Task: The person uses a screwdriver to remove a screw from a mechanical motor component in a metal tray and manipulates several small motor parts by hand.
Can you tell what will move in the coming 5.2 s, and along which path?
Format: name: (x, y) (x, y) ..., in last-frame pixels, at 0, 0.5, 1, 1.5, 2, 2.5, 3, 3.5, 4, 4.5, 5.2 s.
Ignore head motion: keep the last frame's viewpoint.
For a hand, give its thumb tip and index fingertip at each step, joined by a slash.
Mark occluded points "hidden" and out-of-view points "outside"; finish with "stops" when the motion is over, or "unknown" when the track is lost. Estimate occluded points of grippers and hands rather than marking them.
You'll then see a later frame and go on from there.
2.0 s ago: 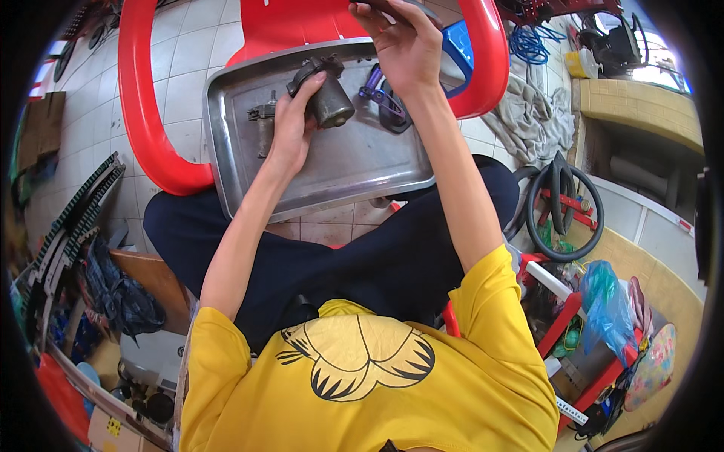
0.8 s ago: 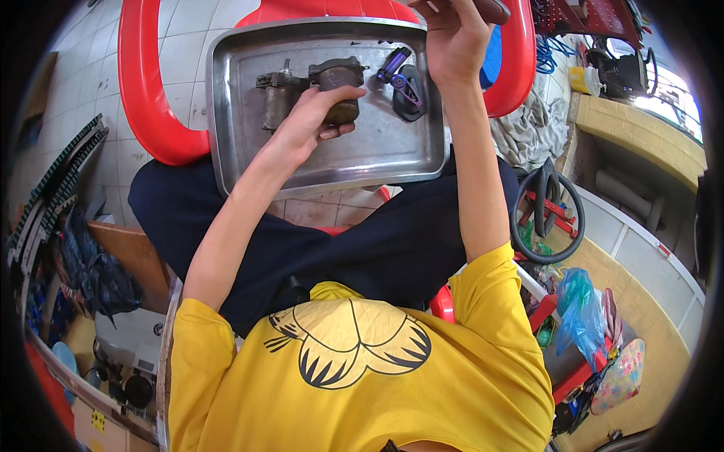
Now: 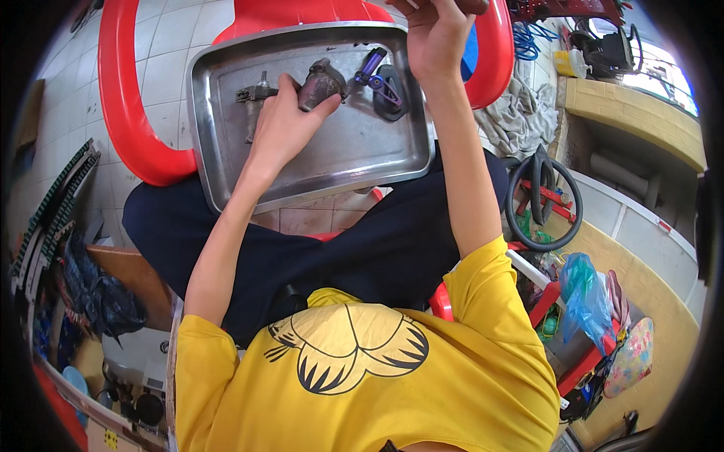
dark cylindrical starter motor: (321, 87) (336, 109) (342, 111) (342, 122) (338, 117) (328, 119) (328, 120) (331, 115) stops
screwdriver with dark red handle: (472, 5) (480, 6) (480, 8) (487, 10) hidden hidden hidden hidden (457, 24) (450, 17) (428, 14)
left hand: (339, 99)/(298, 95) (347, 105)/(314, 120) (358, 122)/(309, 114) (359, 137)/(309, 110) (355, 142)/(308, 104) (342, 119)/(313, 89) (336, 108)/(330, 91) (316, 100)/(315, 83) (318, 103)/(312, 88) (303, 105)/(308, 89) (312, 104)/(306, 89)
right hand: outside outside outside outside outside outside outside outside outside (406, 0)/outside outside/(420, 8)

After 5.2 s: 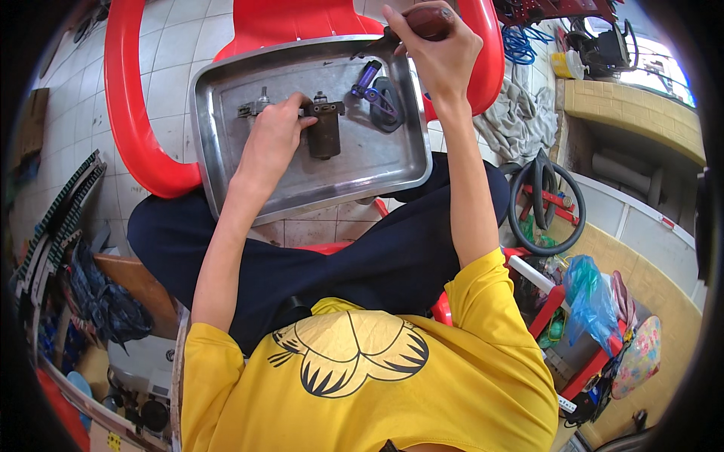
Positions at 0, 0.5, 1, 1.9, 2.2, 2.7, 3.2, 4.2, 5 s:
screwdriver with dark red handle: (416, 26) (411, 27) (415, 27) (396, 58) (394, 58) (367, 60) (337, 92) (339, 91) (380, 55)
right hand: (389, 10)/(408, 20) (382, 15)/(402, 24) (387, 13)/(406, 24) (368, 56)/(364, 46) (367, 55)/(366, 46) (344, 71)/(349, 46) (320, 108)/(318, 83) (321, 109)/(318, 68) (342, 60)/(368, 35)

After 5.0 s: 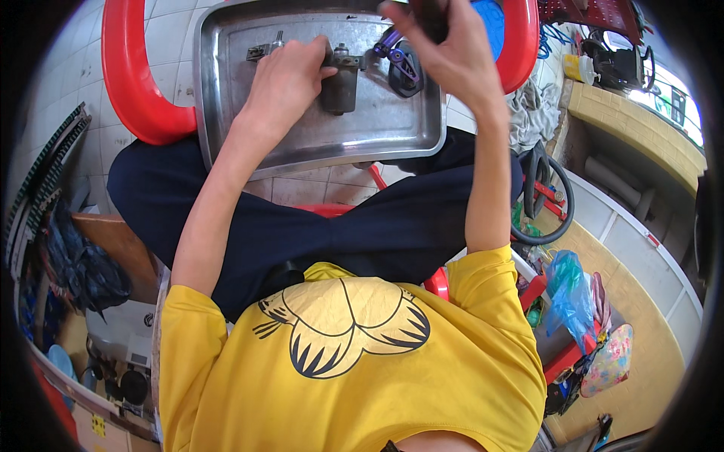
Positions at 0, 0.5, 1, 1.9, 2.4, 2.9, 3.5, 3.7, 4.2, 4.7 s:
screwdriver with dark red handle: (428, 16) (499, 56) (472, 49) (471, 48) (461, 26) (471, 28) (457, 33) (433, 20) (420, 8) (435, 4)
right hand: (387, 12)/outside (531, 42)/(520, 27) (466, 25)/(495, 25) (462, 26)/(496, 25) (447, 39)/outside (430, 47)/(451, 16) (381, 42)/(399, 6) (402, 59)/(404, 20) (373, 63)/(378, 9) (380, 36)/outside

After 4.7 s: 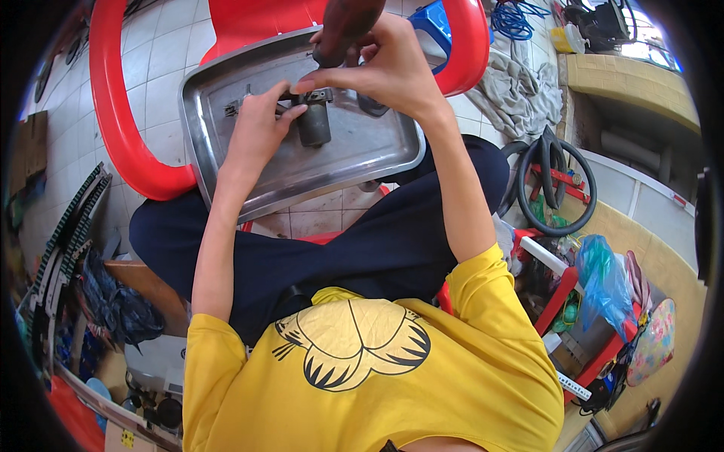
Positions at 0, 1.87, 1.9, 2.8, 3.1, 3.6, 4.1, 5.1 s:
screwdriver with dark red handle: (344, 26) (338, 42) (332, 42) (328, 42) (326, 62) (325, 42) (328, 41) (462, 4)
right hand: (306, 74)/(307, 22) (312, 80)/(310, 44) (314, 79)/(310, 42) (313, 91)/(311, 37) (304, 110)/(290, 68) (312, 86)/(301, 46) (299, 91)/(316, 40) outside

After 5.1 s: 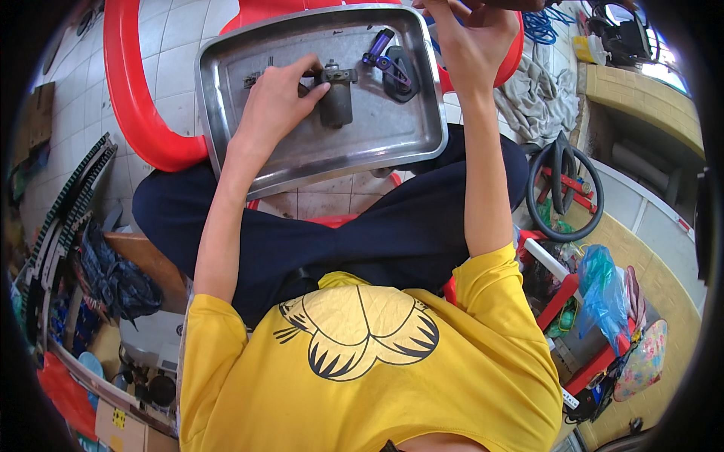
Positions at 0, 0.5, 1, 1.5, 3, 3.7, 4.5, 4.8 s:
dark cylindrical starter motor: (335, 97) (344, 95) (344, 97) (357, 110) stops
screwdriver with dark red handle: (509, 3) (484, 8) (463, 13) (445, 218) (407, 133) (393, 126) (400, 149) (400, 149)
left hand: (324, 84)/(314, 69) (340, 80)/(331, 61) (339, 85)/(330, 66) (221, 179)/(212, 179) (284, 181)/(283, 190) (302, 176)/(309, 180) (376, 254)/(378, 220) (356, 192)/(349, 168)
right hand: outside outside outside (418, 189)/(414, 192) (392, 116)/(408, 95) (379, 132)/(395, 107) (324, 248)/(309, 242) (320, 178)/(309, 170)

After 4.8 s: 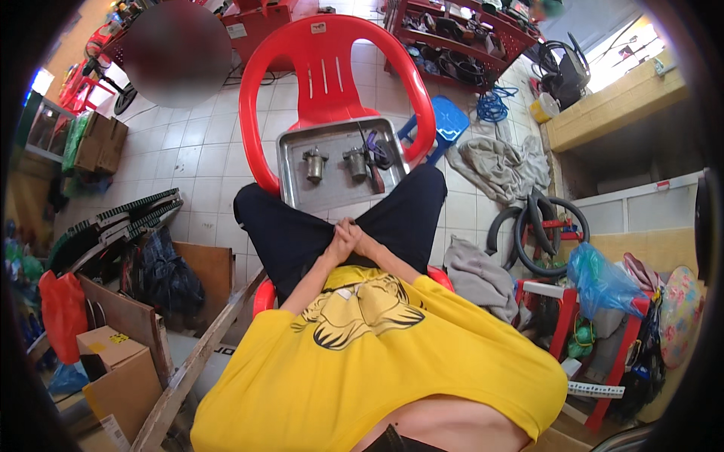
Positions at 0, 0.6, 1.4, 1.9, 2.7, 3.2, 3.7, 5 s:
screwdriver with dark red handle: (374, 173) (374, 173) (374, 173) (374, 173) (374, 173) (374, 173) (374, 173) (413, 166)
left hand: (360, 234)/(356, 221) (358, 227)/(353, 228) outside/(490, 435) (487, 408)/(501, 407) (463, 435)/outside (436, 434)/outside (454, 418)/(477, 438) (358, 139)/(358, 135)
right hand: (338, 237)/(331, 227) (335, 236)/(330, 230) (401, 234)/(406, 229) (407, 188)/(412, 188) (457, 290)/(468, 308) (444, 91)/(492, 107) (400, 236)/(407, 248) (410, 180)/(415, 169)

